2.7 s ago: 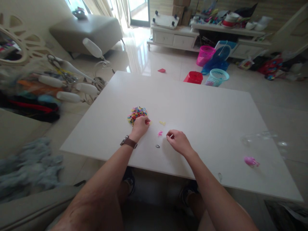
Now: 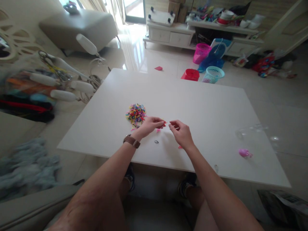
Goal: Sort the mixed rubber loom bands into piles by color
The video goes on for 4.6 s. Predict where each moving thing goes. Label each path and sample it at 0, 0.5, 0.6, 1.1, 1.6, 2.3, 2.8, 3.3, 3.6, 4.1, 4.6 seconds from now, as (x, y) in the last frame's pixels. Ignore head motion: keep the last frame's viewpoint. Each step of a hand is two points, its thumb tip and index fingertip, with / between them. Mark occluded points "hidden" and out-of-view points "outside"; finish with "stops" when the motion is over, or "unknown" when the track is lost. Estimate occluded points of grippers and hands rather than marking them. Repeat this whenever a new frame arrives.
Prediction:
red loom band: (165, 123) (168, 123) (169, 122) (181, 141) hidden hidden hidden hidden hidden hidden hidden
red loom band: hidden hidden hidden hidden hidden (172, 132) (182, 144) hidden hidden hidden hidden
red loom band: hidden hidden hidden hidden hidden hidden hidden (171, 133) (172, 134) (177, 138) (182, 144)
left hand: (166, 123)/(165, 124) (168, 123)/(168, 124) (168, 124)/(167, 124) (168, 125)/(167, 124) (169, 125)/(167, 125) (171, 131)/(170, 131) (170, 131)/(170, 132) (170, 135)/(171, 133) (172, 135)/(172, 134) (167, 128)/(166, 129) (140, 120)/(142, 119)
right hand: (170, 125)/(169, 124) (170, 123)/(170, 124) (172, 123)/(171, 123) (184, 140)/(182, 141) (181, 134)/(180, 136) (174, 131)/(173, 134) (182, 146)/(183, 145) (171, 135)/(170, 136) (172, 135)/(171, 136) (179, 138)/(178, 140) (184, 145)/(181, 142)

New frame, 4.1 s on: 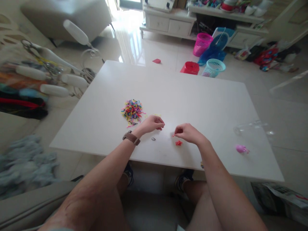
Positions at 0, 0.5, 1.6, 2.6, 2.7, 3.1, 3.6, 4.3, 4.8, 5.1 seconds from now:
red loom band: (174, 135) (179, 141) hidden hidden hidden hidden hidden hidden hidden hidden
pink loom band: hidden hidden hidden (162, 124) (159, 125) (156, 127) hidden hidden hidden hidden
left hand: (164, 125)/(163, 126) (136, 117)/(139, 116) (155, 119)/(153, 119) (155, 119)/(156, 118) (154, 119)/(155, 119) (150, 124)/(151, 123) (152, 134)/(155, 133) (152, 139)/(156, 140) (149, 129)/(149, 128) (135, 121)/(135, 120)
right hand: (177, 135)/(175, 137) (181, 142)/(179, 139) (176, 132)/(174, 132) (165, 124)/(162, 124) (162, 125)/(159, 126) (158, 126)/(155, 127) (163, 126)/(161, 125) (164, 127)/(162, 127) stops

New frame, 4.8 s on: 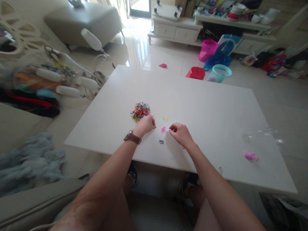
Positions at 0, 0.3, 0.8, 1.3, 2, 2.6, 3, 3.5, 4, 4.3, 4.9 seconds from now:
yellow loom band: hidden hidden hidden hidden (155, 123) (163, 125) (164, 125) (166, 119) stops
black loom band: hidden hidden hidden hidden hidden hidden hidden (163, 125) (162, 131) (162, 141) (163, 141)
left hand: (156, 131)/(157, 131) (143, 123)/(143, 122) (143, 124)/(143, 122) (142, 124)/(142, 121) (153, 124)/(153, 124) (161, 127)/(162, 127) (160, 125)/(162, 125) (160, 126)/(162, 125) (160, 132)/(162, 133) (159, 142)/(162, 143) (159, 140)/(161, 139)
right hand: (171, 131)/(169, 131) (172, 131)/(169, 131) (172, 131)/(170, 131) (172, 131)/(170, 132) (171, 131)/(169, 131) (167, 131)/(162, 128) (168, 129)/(165, 128) (165, 128)/(164, 119) (172, 126)/(170, 124) (172, 127)/(169, 126) (171, 127)/(169, 127)

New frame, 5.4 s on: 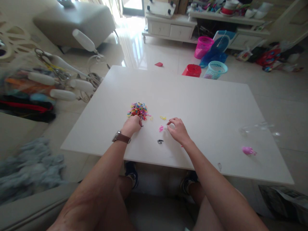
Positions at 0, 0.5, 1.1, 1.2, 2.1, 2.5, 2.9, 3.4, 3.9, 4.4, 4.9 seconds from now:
pink loom band: hidden hidden (154, 123) (159, 126) (166, 124) (165, 123) (165, 124) (165, 126) (162, 127) hidden hidden
blue loom band: hidden hidden hidden hidden (164, 122) (164, 122) (163, 122) (160, 121) (160, 121) (163, 121) (172, 119)
left hand: (138, 128)/(141, 127) (144, 120)/(144, 120) (157, 121)/(154, 119) (162, 124)/(159, 122) (166, 124)/(163, 123) (166, 122)/(162, 121) (164, 122)/(162, 122) (161, 120)/(158, 119) (162, 120)/(159, 119) (164, 121)/(161, 120) (167, 123)/(163, 121)
right hand: (169, 126)/(167, 126) (168, 126)/(166, 126) (165, 126)/(163, 126) (161, 127)/(161, 126) (167, 123)/(166, 125) (166, 124)/(166, 125) (167, 125)/(166, 126) (168, 127)/(167, 127) (162, 126)/(163, 125) (164, 124)/(164, 124) (175, 121)/(174, 121)

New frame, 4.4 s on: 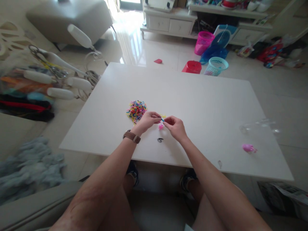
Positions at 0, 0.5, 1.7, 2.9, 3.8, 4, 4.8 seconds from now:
blue loom band: (162, 119) (172, 117) hidden hidden (184, 130) stops
pink loom band: hidden hidden (172, 127) (172, 124) (162, 126) hidden hidden
left hand: (164, 119)/(161, 119) (167, 121)/(163, 119) (175, 128)/(171, 126) (159, 142)/(160, 141) (138, 120)/(140, 119) (137, 123)/(141, 121) (150, 118)/(149, 119)
right hand: (164, 122)/(164, 122) (175, 119)/(174, 119) (172, 128)/(171, 128) (173, 124)/(173, 126) (163, 125)/(161, 126) (166, 124)/(164, 123) (169, 124)/(168, 125)

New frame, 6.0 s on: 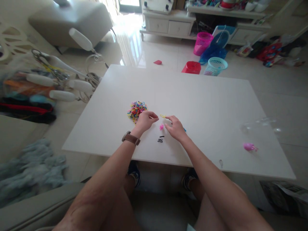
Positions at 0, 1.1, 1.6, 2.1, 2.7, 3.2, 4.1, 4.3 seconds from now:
black loom band: hidden hidden (139, 122) (139, 123) (153, 129) (160, 138) (161, 142) (161, 142)
left hand: (158, 119)/(158, 119) (156, 113)/(155, 111) (137, 122)/(138, 120) (137, 123)/(139, 123) (149, 127)/(149, 128) (158, 137)/(160, 139) (151, 127)/(153, 121) (152, 126)/(154, 120)
right hand: (166, 124)/(163, 118) (180, 131)/(178, 128) (177, 134)/(174, 133) (178, 135)/(175, 134) (176, 131)/(173, 131) (172, 132)/(170, 131) stops

